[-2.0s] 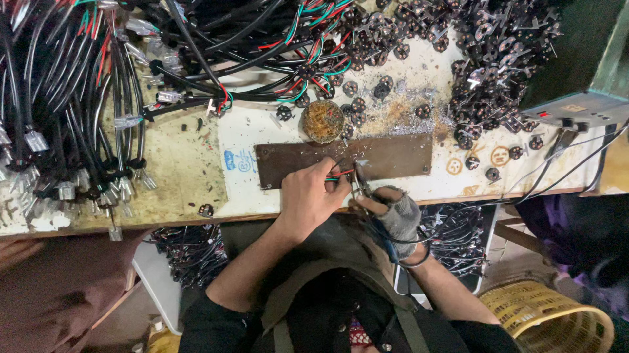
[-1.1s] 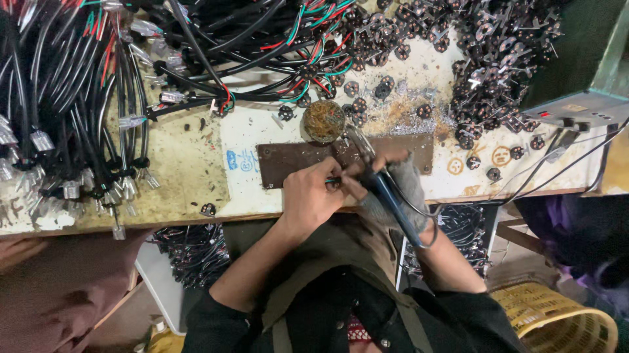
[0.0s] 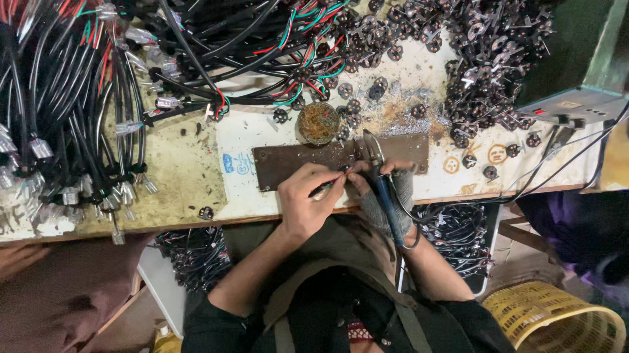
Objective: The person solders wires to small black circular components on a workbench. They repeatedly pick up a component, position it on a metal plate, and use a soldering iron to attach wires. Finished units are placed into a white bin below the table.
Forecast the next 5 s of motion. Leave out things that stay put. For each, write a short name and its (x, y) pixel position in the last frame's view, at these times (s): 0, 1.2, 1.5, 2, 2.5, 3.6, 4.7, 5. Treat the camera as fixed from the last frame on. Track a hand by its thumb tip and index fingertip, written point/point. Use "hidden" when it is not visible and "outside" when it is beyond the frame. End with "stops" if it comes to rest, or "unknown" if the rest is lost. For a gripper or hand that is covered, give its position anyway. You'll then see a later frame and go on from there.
blue-handled soldering iron: (384, 193) (384, 191) (376, 198) (366, 198) (365, 197) (372, 221) (373, 222) (387, 214)
black cable with red and green wires: (318, 190) (301, 158) (314, 185) (314, 183) (319, 181) (323, 186) stops
small black round component: (345, 170) (321, 163) (340, 181) (337, 179) stops
left hand: (342, 178)/(337, 171) (315, 146)/(308, 155) (333, 173)/(328, 179) (333, 187)/(324, 186) (331, 178)/(322, 179) stops
right hand: (354, 179)/(380, 170) (349, 183)/(382, 168) (341, 193)/(370, 174) (335, 193)/(360, 174) (341, 191)/(367, 170) (354, 205)/(361, 203) (356, 213)/(363, 209) (364, 204)/(373, 194)

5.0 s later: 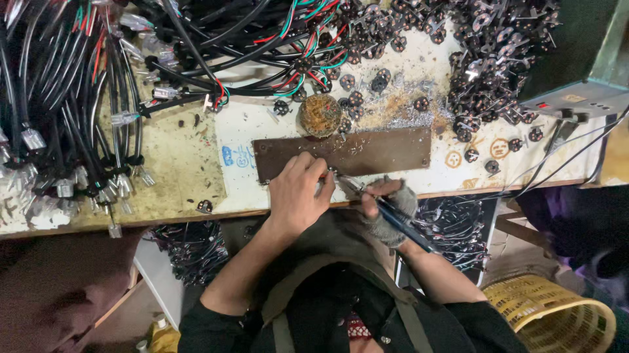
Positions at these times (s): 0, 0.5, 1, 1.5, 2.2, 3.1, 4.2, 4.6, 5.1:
blue-handled soldering iron: (385, 209) (375, 211) (379, 211) (413, 95) (392, 161) (411, 142) (367, 184) (372, 179) (372, 182)
black cable with red and green wires: (320, 182) (320, 181) (320, 180) (320, 181) (319, 178) (320, 175) (293, 190) (281, 135) (259, 33)
small black round component: (332, 173) (331, 170) (331, 170) (332, 171) (331, 170) (331, 167) (330, 173) (317, 116) (291, 6)
left hand: (330, 174)/(320, 176) (329, 173)/(320, 173) (329, 175)/(320, 175) (331, 173)/(320, 176) (330, 171)/(321, 175) (331, 170)/(319, 174) (322, 190)/(297, 173) (243, 40)/outside outside
right hand: (362, 200)/(370, 189) (359, 193)/(367, 193) (357, 196)/(366, 186) (404, 73)/(415, 63) (370, 143)/(395, 136) (373, 136)/(405, 110) (339, 167)/(364, 159) (337, 164)/(368, 152) (338, 163)/(368, 155)

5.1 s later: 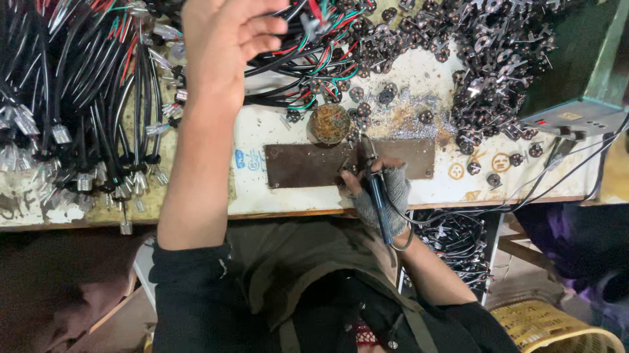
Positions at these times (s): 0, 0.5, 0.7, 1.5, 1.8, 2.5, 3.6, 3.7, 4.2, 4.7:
blue-handled soldering iron: (377, 191) (376, 190) (375, 192) (414, 178) (396, 192) (393, 191) (365, 192) (369, 195) (394, 215) (390, 219)
black cable with red and green wires: hidden (140, 91) (138, 74) (348, 195) (342, 197) (321, 188) (305, 150) (302, 167) (325, 183) (328, 182)
left hand: outside/(262, 0) (134, 120)/(132, 124) (166, 108)/(143, 120) (318, 214)/(321, 200) (339, 203)/(331, 217) (341, 179)/(338, 174) (320, 146)/(309, 145) (326, 162)/(318, 156) (344, 178)/(337, 177) (344, 183)/(333, 181)
right hand: (346, 172)/(374, 165) (354, 170)/(375, 164) (357, 171)/(372, 165) (383, 161)/(407, 156) (362, 179)/(388, 170) (362, 179)/(390, 169) (341, 177)/(365, 170) (378, 164)/(367, 173) (373, 193)/(385, 185) (375, 199)/(383, 193)

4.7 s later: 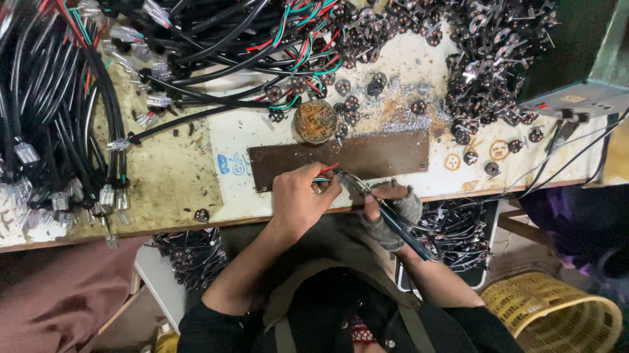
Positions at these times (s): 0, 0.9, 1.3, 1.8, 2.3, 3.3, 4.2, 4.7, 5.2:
blue-handled soldering iron: (387, 214) (385, 215) (390, 213) (399, 207) (371, 177) (382, 187) (383, 191) (365, 190) (365, 190)
black cable with red and green wires: (319, 179) (318, 179) (318, 178) (315, 177) (319, 180) (313, 190) (305, 185) (321, 184) (310, 191)
small black round component: (338, 174) (338, 174) (338, 174) (338, 174) (337, 172) (336, 168) (332, 186) (331, 167) (330, 166)
left hand: (337, 179)/(325, 179) (337, 180)/(327, 180) (337, 180)/(329, 177) (336, 177)/(327, 176) (336, 178)/(333, 167) (333, 175)/(328, 169) (325, 174)/(319, 180) (327, 178)/(326, 177) (326, 176)/(323, 174)
right hand: (370, 193)/(379, 187) (368, 196)/(377, 190) (373, 192)/(379, 190) (378, 182)/(387, 179) (335, 168)/(361, 149) (346, 175)/(365, 160) (341, 184)/(375, 168) (334, 182)/(360, 169) (333, 178)/(360, 165)

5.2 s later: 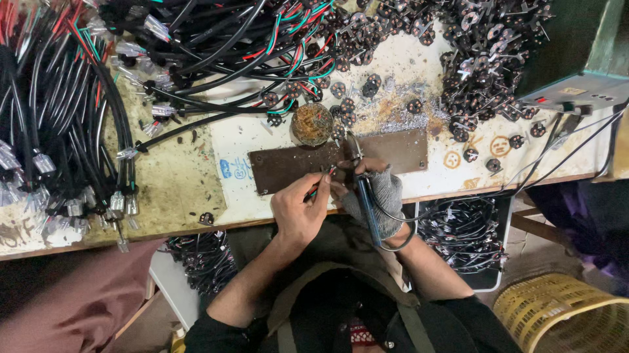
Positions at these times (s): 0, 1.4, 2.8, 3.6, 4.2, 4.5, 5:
blue-handled soldering iron: (366, 192) (372, 221) (377, 219) (441, 85) (380, 196) (371, 188) (370, 184)
black cable with red and green wires: (312, 194) (320, 185) (320, 184) (319, 186) (320, 186) (321, 183) (320, 177)
right hand: (335, 181)/(360, 168) (352, 207)/(363, 204) (363, 196)/(366, 194) (425, 61)/(432, 61) (392, 163)/(376, 167) (371, 174)/(367, 159) (339, 173)/(362, 160)

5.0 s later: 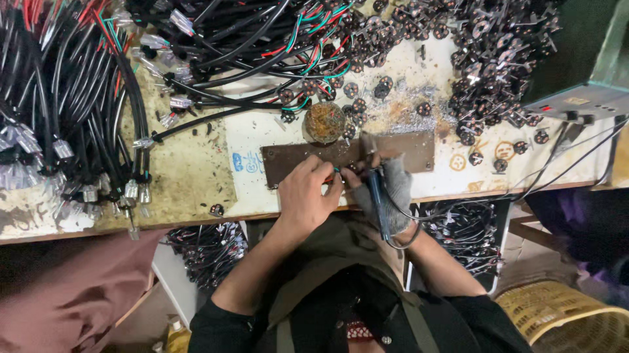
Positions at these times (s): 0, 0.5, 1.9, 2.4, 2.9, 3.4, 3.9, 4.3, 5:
blue-handled soldering iron: (375, 188) (379, 203) (382, 197) (387, 195) (394, 190) (394, 193) (387, 198) (365, 198) (389, 224)
black cable with red and green wires: (327, 179) (265, 52) hidden hidden hidden hidden hidden hidden hidden
black cable with red and green wires: hidden hidden (126, 175) (325, 196) (334, 190) (315, 198) (305, 165) (304, 168) (323, 191)
small black round component: (339, 171) (330, 6) hidden hidden hidden hidden hidden hidden hidden
small black round component: (356, 169) (348, 178) (351, 169) (351, 169) (351, 169) (351, 169) (351, 169) (340, 179) (340, 181)
left hand: (339, 180)/(329, 182) (217, 133)/(206, 123) (164, 159)/(164, 148) (341, 195)/(337, 202) (332, 188)/(332, 181) (341, 192)/(338, 186) (322, 156)/(312, 159) (326, 164)/(318, 166) (337, 186)/(332, 182)
right hand: (346, 177)/(368, 165) (346, 190)/(369, 176) (358, 183)/(373, 174) (359, 179)/(382, 169) (354, 187)/(384, 170) (354, 182)/(385, 168) (377, 169)/(387, 170) (339, 191)/(365, 175) (366, 201)/(371, 204)

